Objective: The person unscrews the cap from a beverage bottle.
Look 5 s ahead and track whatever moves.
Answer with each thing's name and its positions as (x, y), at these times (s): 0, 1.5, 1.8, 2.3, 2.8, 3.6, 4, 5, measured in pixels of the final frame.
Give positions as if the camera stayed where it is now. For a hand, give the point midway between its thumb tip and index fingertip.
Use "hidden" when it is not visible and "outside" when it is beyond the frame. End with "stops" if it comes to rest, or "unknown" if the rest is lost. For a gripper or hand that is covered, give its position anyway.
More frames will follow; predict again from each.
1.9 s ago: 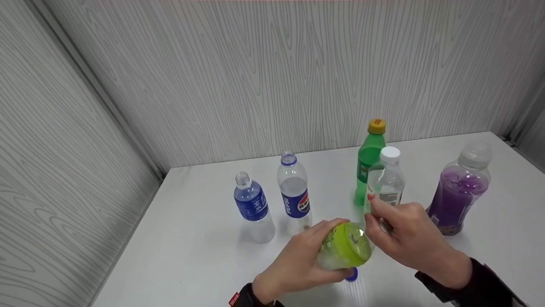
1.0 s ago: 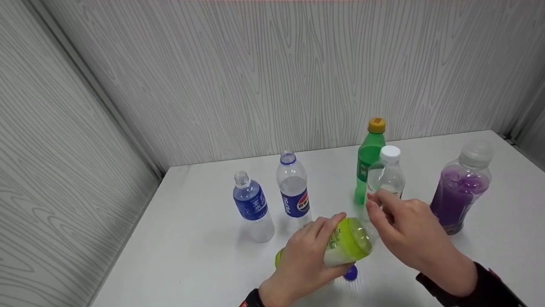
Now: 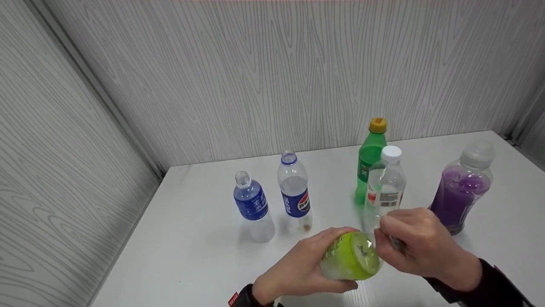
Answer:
bottle with lime-green label: (339, 260) (338, 253) (338, 257) (338, 250) (340, 250) (341, 258) (339, 249) (341, 256)
left hand: (355, 250) (353, 242) (354, 247) (351, 237) (351, 237) (356, 248) (351, 236) (357, 244)
right hand: (383, 231) (373, 216) (379, 229) (363, 207) (375, 213) (377, 228) (372, 211) (371, 219)

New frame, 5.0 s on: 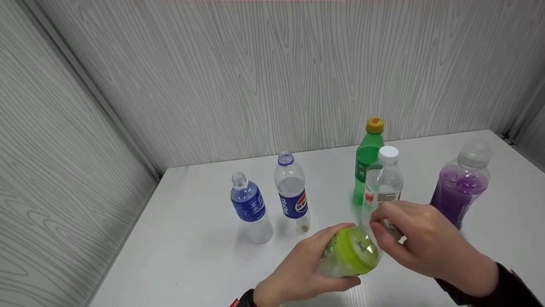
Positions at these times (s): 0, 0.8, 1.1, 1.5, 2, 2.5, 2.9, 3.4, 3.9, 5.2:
bottle with lime-green label: (339, 258) (339, 254) (339, 258) (339, 253) (339, 253) (339, 257) (340, 253) (340, 253) (340, 259) (310, 228)
white cap with green print: hidden hidden hidden (381, 227) (389, 224) (388, 226) hidden hidden hidden (370, 236)
left hand: (355, 245) (354, 242) (356, 246) (353, 239) (353, 239) (355, 243) (353, 239) (353, 240) (357, 247) (318, 209)
right hand: (368, 220) (374, 219) (366, 223) (369, 206) (374, 219) (366, 217) (369, 213) (368, 221) (364, 219) (358, 236)

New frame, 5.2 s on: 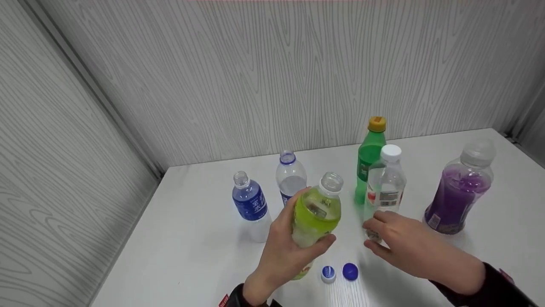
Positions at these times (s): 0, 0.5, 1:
white cap with green print: (372, 235) (367, 259) (367, 263)
right hand: (360, 235) (362, 259) (362, 263)

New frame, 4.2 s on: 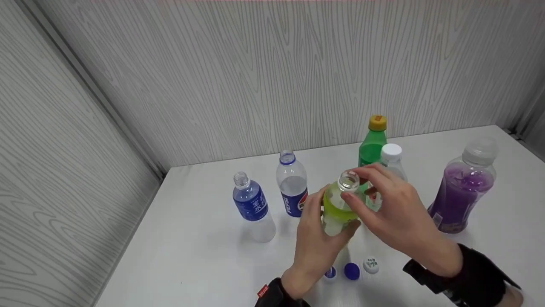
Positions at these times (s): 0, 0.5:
bottle with lime-green label: (339, 215) (338, 189)
left hand: (341, 199) (335, 177)
right hand: (342, 181) (336, 159)

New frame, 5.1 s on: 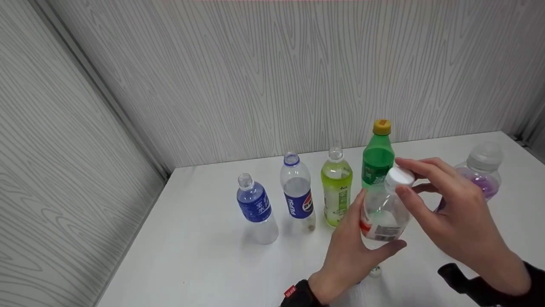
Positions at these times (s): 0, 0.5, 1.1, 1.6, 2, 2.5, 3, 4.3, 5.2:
clear bottle with red and white label: (381, 219) (358, 240) (345, 246) (347, 253) (347, 256) (347, 260) (350, 273) (352, 267) (350, 258)
plain white cap: (399, 178) (389, 203) hidden hidden hidden hidden hidden hidden hidden
left hand: (381, 206) (361, 230) (342, 239) (348, 246) (351, 249) (353, 256) (356, 266) (357, 261) (355, 254)
right hand: (393, 172) (380, 199) (376, 210) (382, 211) (386, 216) (388, 222) (392, 236) (395, 232) (388, 218)

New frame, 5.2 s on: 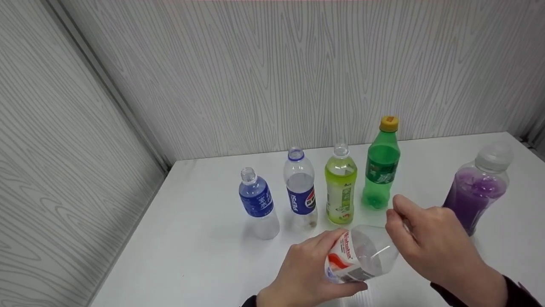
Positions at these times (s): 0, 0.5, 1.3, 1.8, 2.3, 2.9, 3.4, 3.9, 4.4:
clear bottle with red and white label: (353, 256) (355, 272) (355, 257) (353, 262) (349, 256) (328, 231) (318, 224) stops
plain white cap: hidden hidden (411, 224) (415, 232) (429, 218) (406, 219) (398, 237) (391, 252) (390, 260)
left hand: (358, 252) (361, 265) (360, 252) (361, 256) (356, 249) (331, 224) (321, 217) stops
right hand: (393, 216) (395, 234) (387, 217) (391, 224) (405, 206) (392, 218) (387, 242) (386, 253) (387, 259)

